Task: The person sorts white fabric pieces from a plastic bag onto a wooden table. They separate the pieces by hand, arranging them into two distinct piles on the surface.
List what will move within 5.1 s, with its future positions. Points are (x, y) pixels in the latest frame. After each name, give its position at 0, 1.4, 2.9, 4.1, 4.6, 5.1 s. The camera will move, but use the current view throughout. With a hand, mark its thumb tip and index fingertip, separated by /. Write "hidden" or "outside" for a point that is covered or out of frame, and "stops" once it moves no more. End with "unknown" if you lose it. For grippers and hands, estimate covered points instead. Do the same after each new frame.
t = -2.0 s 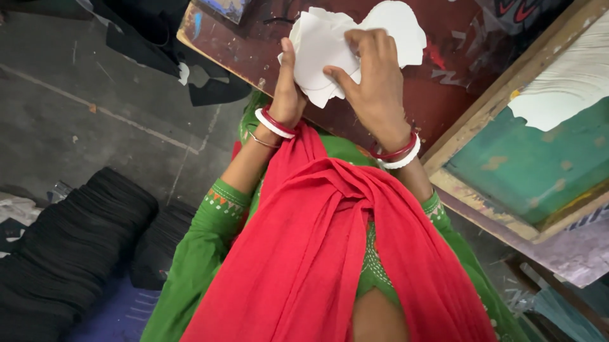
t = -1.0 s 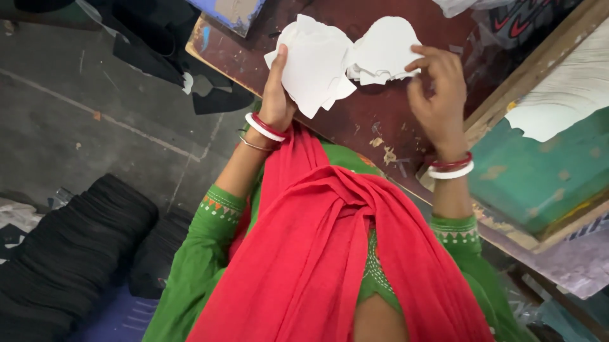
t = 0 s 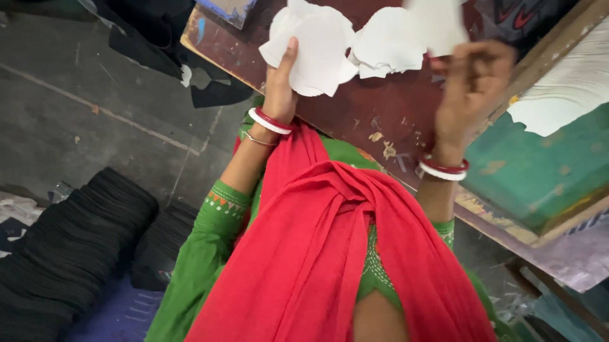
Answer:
small bunch of white fabric pieces: (312, 48) (318, 48) (335, 57) (336, 54) (345, 71) (342, 62)
left hand: (291, 45)/(301, 30) (283, 43)/(312, 31) (291, 38)/(344, 38) (311, 44)/(339, 40) (320, 55)/(346, 53) (314, 49)/(341, 47)
right hand: (454, 51)/(463, 49) (428, 62)/(441, 58) (362, 58)/(374, 46) (418, 69)/(411, 61) (359, 47)/(350, 36) (376, 41)/(373, 17)

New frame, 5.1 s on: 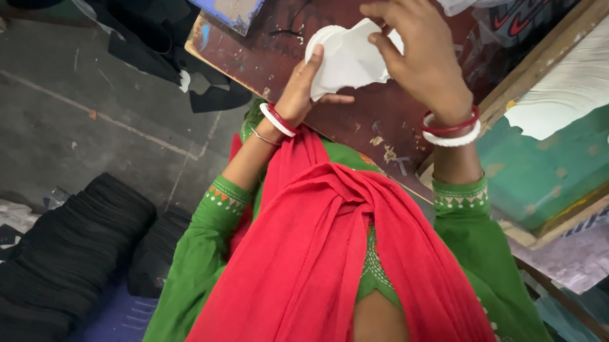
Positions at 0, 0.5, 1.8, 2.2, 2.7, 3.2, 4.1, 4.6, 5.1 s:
small bunch of white fabric pieces: (343, 60) (324, 38) (328, 50) (319, 46) (322, 53) (316, 51) (315, 53) hidden hidden
left hand: (314, 47)/(342, 45) (288, 22)/(325, 19) (304, 37)/(329, 31) (297, 36)/(326, 31) (318, 48)/(331, 45) (304, 45)/(321, 42) (288, 39)/(321, 44) (332, 49)/(343, 38) (379, 34)/(364, 7)
right hand: (377, 39)/(374, 14) (439, 70)/(424, 65) (407, 59)/(427, 51) (428, 70)/(435, 70) (359, 62)/(366, 54) (445, 62)/(452, 62) (374, 71)/(382, 68) (420, 50)/(435, 37) (403, 30)/(419, 12)

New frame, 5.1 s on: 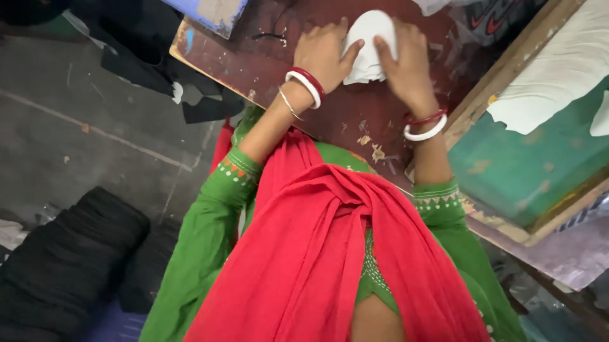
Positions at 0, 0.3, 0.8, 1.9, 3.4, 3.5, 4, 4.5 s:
stack of white fabric pieces: (369, 48) (369, 45) (368, 54) (378, 79) (381, 52) (387, 54) (390, 59) (390, 61)
left hand: (357, 43)/(341, 18) (356, 52)/(343, 10) (353, 69)/(345, 6) (367, 92)/(375, 20) (353, 65)/(365, 22) (358, 64)/(370, 19) (358, 69)/(370, 28) (367, 72)/(373, 30)
right hand: (381, 38)/(396, 19) (372, 54)/(400, 16) (366, 69)/(392, 40) (367, 89)/(385, 44) (360, 68)/(395, 22) (363, 71)/(403, 17) (368, 61)/(431, 9) (366, 69)/(423, 4)

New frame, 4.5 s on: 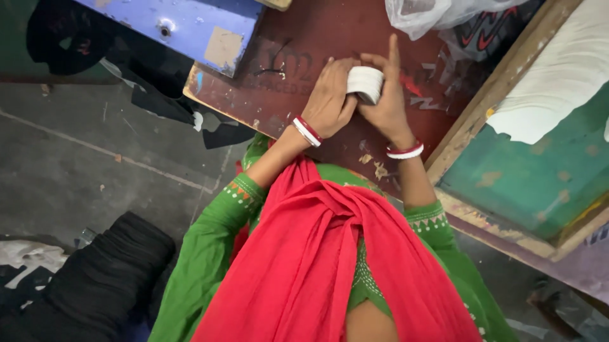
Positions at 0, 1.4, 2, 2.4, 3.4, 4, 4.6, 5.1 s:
stack of white fabric pieces: (364, 84) (418, 102) (429, 83) (444, 55) (441, 46) (396, 54) (397, 30) (392, 44)
left hand: (352, 96)/(354, 60) (392, 125)/(402, 72) (403, 97)/(419, 62) (415, 87)/(436, 53) (399, 90)/(407, 53) (370, 78)/(367, 33) (376, 67)/(368, 24) (370, 76)/(366, 37)
right hand: (351, 93)/(393, 38) (410, 102)/(427, 78) unknown

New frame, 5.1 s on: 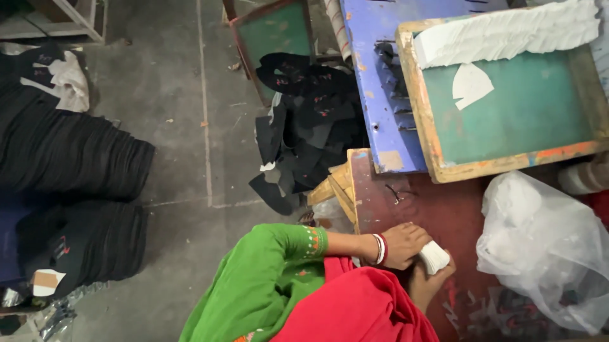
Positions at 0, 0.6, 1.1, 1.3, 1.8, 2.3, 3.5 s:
stack of white fabric pieces: (434, 257) (427, 261) (439, 285) (447, 300) (446, 310) (452, 297) (456, 301)
left hand: (413, 259)/(430, 241) (405, 261)/(422, 246) (422, 289)/(431, 274) (421, 300)/(435, 277) (427, 293)/(451, 282) (428, 282)/(458, 268) (432, 287)/(466, 270)
right hand: (420, 263)/(444, 253) (417, 265)/(434, 255) (426, 299)/(452, 303) (437, 317)/(463, 326) (435, 325)/(456, 323) (446, 313)/(466, 308) (445, 304)/(485, 319)

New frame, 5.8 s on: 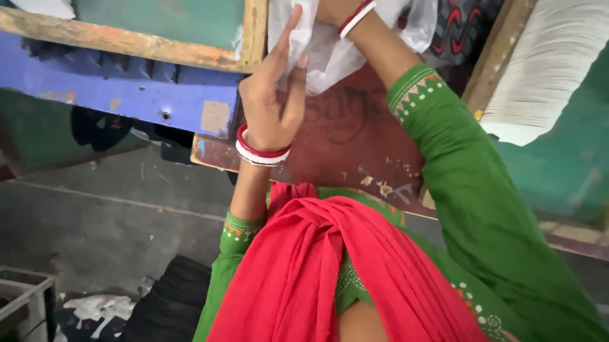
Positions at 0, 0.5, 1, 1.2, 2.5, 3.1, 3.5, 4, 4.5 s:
thick bunch of white fabric pieces: hidden hidden hidden (432, 29) (417, 130) (323, 138) (308, 147) (312, 144) (297, 162)
translucent white plastic bag: (338, 43) (338, 39) (325, 54) (331, 62) hidden hidden hidden hidden hidden
left hand: (297, 62)/(291, 27) (288, 65)/(282, 27) (275, 58)/(260, 24) (302, 66)/(285, 27) (363, 150)/(352, 114) (336, 157)/(299, 133) (315, 154)/(300, 134) (308, 150)/(303, 128) (252, 167)/(288, 138)

